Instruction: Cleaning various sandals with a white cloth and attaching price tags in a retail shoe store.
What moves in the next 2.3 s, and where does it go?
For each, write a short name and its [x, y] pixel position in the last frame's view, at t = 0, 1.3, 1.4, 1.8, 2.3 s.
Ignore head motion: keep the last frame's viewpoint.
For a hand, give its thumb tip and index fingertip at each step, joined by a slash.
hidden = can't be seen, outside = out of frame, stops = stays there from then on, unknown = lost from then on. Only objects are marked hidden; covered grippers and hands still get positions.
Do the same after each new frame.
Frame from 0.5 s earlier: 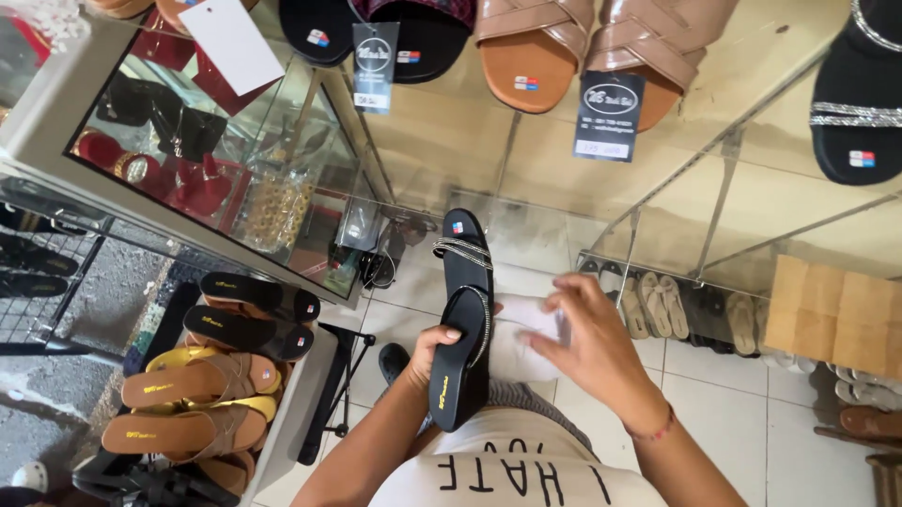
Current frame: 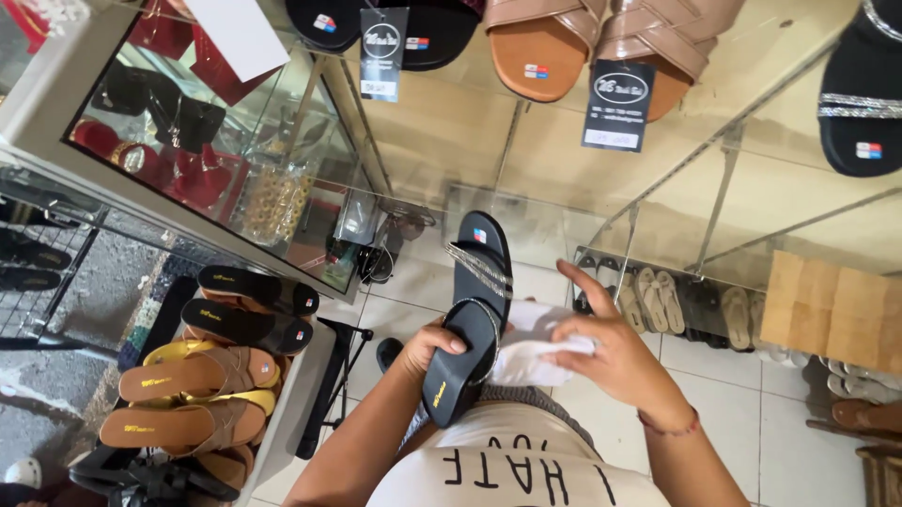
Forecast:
black sandal with rhinestone straps: [469, 318] [503, 320] [499, 328] [486, 317] [498, 336]
white cloth: [536, 346] [504, 311] [535, 287] [583, 289] [547, 270]
left hand: [450, 347]/[495, 321] [509, 346]/[514, 310] [511, 359]/[515, 312] [488, 363]/[491, 312] [486, 378]/[503, 345]
right hand: [546, 361]/[556, 348] [527, 330]/[499, 308] [536, 322]/[504, 300] [579, 297]/[573, 277] [550, 308]/[529, 303]

